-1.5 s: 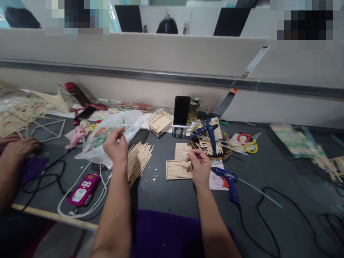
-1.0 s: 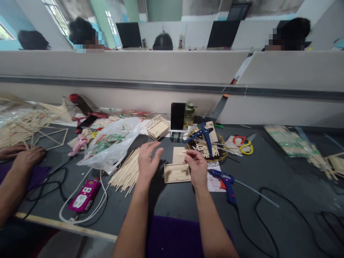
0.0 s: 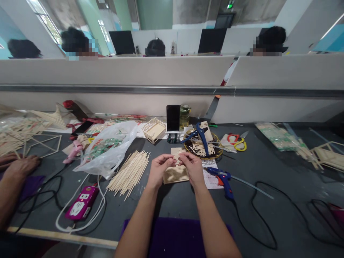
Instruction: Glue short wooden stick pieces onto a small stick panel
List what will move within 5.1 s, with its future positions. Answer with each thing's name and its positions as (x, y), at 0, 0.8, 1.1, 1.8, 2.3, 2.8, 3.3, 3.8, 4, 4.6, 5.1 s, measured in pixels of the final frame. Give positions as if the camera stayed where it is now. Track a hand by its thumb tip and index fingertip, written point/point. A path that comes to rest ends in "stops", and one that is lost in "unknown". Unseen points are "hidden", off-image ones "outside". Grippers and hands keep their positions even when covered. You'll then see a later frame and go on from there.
thin wooden stick: (177, 158) (177, 159) (175, 165) (176, 165) (175, 170) (176, 170) (176, 169) hidden hidden hidden hidden
left hand: (174, 159)/(174, 157) (174, 162)/(173, 160) (170, 159)/(171, 158) (169, 158)/(170, 158) (166, 157)/(167, 155) (167, 158)/(168, 156) (167, 158)/(169, 157) (176, 171)/(180, 165) (179, 172)/(181, 170) (176, 166)/(176, 167) (176, 167)/(177, 169)
right hand: (180, 155)/(179, 155) (180, 158)/(181, 157) (180, 167)/(181, 169) (184, 167)/(186, 173) (181, 174)/(181, 175) (181, 169)/(180, 174) (184, 167)/(182, 172) (181, 164)/(181, 171) (180, 162)/(179, 169) (189, 154)/(191, 157) (195, 151)/(192, 155)

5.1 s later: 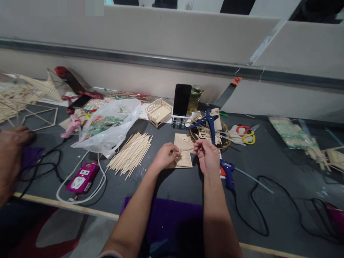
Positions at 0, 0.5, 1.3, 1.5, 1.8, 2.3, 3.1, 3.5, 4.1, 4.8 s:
small bunch of short wooden stick pieces: (178, 153) (178, 150) (179, 145) (174, 149) (175, 151) (186, 147) (208, 139) (224, 150) (230, 146) (230, 145)
left hand: (178, 153)/(179, 155) (177, 152)/(178, 154) (181, 145)/(182, 144) (181, 146)/(183, 143) (182, 148)/(185, 145) (179, 147)/(178, 151) (113, 125)/(103, 112) (177, 140)/(178, 141) (186, 141)/(184, 143) (183, 139)/(181, 141)
right hand: (203, 139)/(198, 143) (207, 140)/(206, 149) (189, 142)/(187, 136) (185, 148)/(185, 136) (186, 153)/(184, 138) (183, 156)/(182, 133) (210, 143)/(210, 134) (235, 145)/(222, 146) (239, 144)/(226, 146) (238, 143)/(226, 146)

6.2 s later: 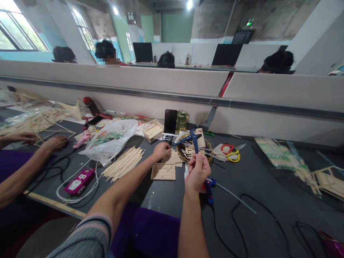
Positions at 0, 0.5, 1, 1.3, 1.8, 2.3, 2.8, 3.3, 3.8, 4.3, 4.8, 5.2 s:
small bunch of short wooden stick pieces: hidden hidden hidden hidden (180, 154) (167, 161) (166, 162) (165, 161) (165, 162) (163, 159) stops
left hand: (169, 150)/(170, 150) (173, 153)/(175, 155) (169, 155)/(171, 154) (171, 156)/(172, 159) (169, 155)/(171, 156) (168, 162)/(170, 163) (167, 164)/(169, 164) (166, 162)/(168, 163) (162, 162)/(167, 161) (163, 159)/(165, 159) stops
right hand: (199, 154)/(193, 157) (197, 153)/(191, 157) (192, 152)/(188, 156) (190, 152)/(186, 157) (178, 154)/(179, 153) (166, 159)/(167, 158) (166, 160)/(168, 158) (165, 160)/(166, 158) (166, 158)/(167, 159) (165, 157)/(167, 156) (164, 156)/(165, 156) (163, 156)/(163, 156)

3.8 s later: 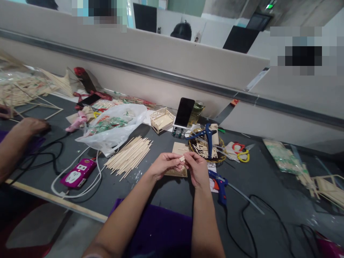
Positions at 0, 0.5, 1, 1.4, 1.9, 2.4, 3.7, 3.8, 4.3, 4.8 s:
small bunch of short wooden stick pieces: (182, 159) (180, 156) (181, 156) (181, 156) (181, 155) (180, 154) (182, 156) (182, 156) (182, 155) (174, 154)
left hand: (181, 160)/(184, 158) (181, 156)/(182, 156) (181, 157)/(184, 159) (182, 157)/(182, 158) (180, 153)/(182, 159) (183, 155)/(182, 159) (179, 154)/(179, 163) (179, 154)/(179, 163) (181, 156)/(180, 161) (176, 152)/(177, 154)
right hand: (184, 155)/(184, 155) (183, 154)/(184, 153) (183, 153)/(182, 152) (182, 153)/(180, 153) (183, 151)/(182, 154) (182, 152)/(181, 153) (186, 152)/(185, 155) (186, 152)/(185, 156) (187, 150)/(184, 155) (217, 182)/(220, 187)

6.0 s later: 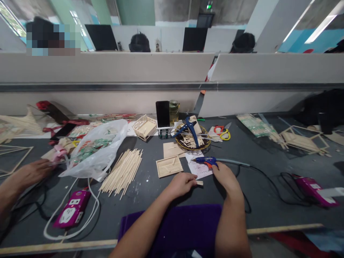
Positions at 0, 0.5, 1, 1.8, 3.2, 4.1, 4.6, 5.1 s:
blue hot glue gun: (210, 162) (217, 158) (229, 151) (191, 157) (191, 157) (193, 156) (195, 156) (219, 160)
small bunch of short wooden stick pieces: (199, 183) (199, 183) (187, 164) (168, 154) stops
left hand: (197, 183)/(198, 188) (196, 183)/(198, 186) (187, 164)/(188, 169) (167, 155)/(170, 160) (167, 155)/(171, 161) (165, 153)/(169, 159) (165, 152)/(169, 157) (169, 153)/(172, 158)
right hand: (215, 165)/(212, 166) (222, 163)/(223, 159) (225, 159)/(228, 154) (189, 163)/(188, 158) (189, 163)/(190, 159) (190, 163)/(191, 158) (191, 162)/(192, 158) (217, 163)/(218, 167)

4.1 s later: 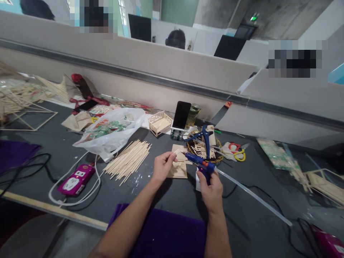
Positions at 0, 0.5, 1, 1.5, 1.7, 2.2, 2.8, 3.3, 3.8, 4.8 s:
blue hot glue gun: (204, 166) (206, 167) (229, 179) (226, 180) stops
small bunch of short wooden stick pieces: (177, 153) (178, 153) (179, 155) (181, 155) (181, 156) (185, 160) stops
left hand: (175, 153)/(177, 160) (176, 153)/(177, 159) (180, 155)/(180, 160) (182, 156)/(181, 163) (181, 156)/(181, 163) (182, 161)/(182, 169) (186, 161)/(182, 170) (186, 160)/(184, 164) (184, 161)/(183, 160) (184, 159)/(182, 160)
right hand: (199, 172)/(200, 167) (201, 172)/(201, 167) (227, 181)/(225, 185) (208, 165)/(205, 164) (191, 155)/(189, 156) (190, 158)/(187, 157) (190, 159)/(187, 157) (190, 159)/(188, 158) stops

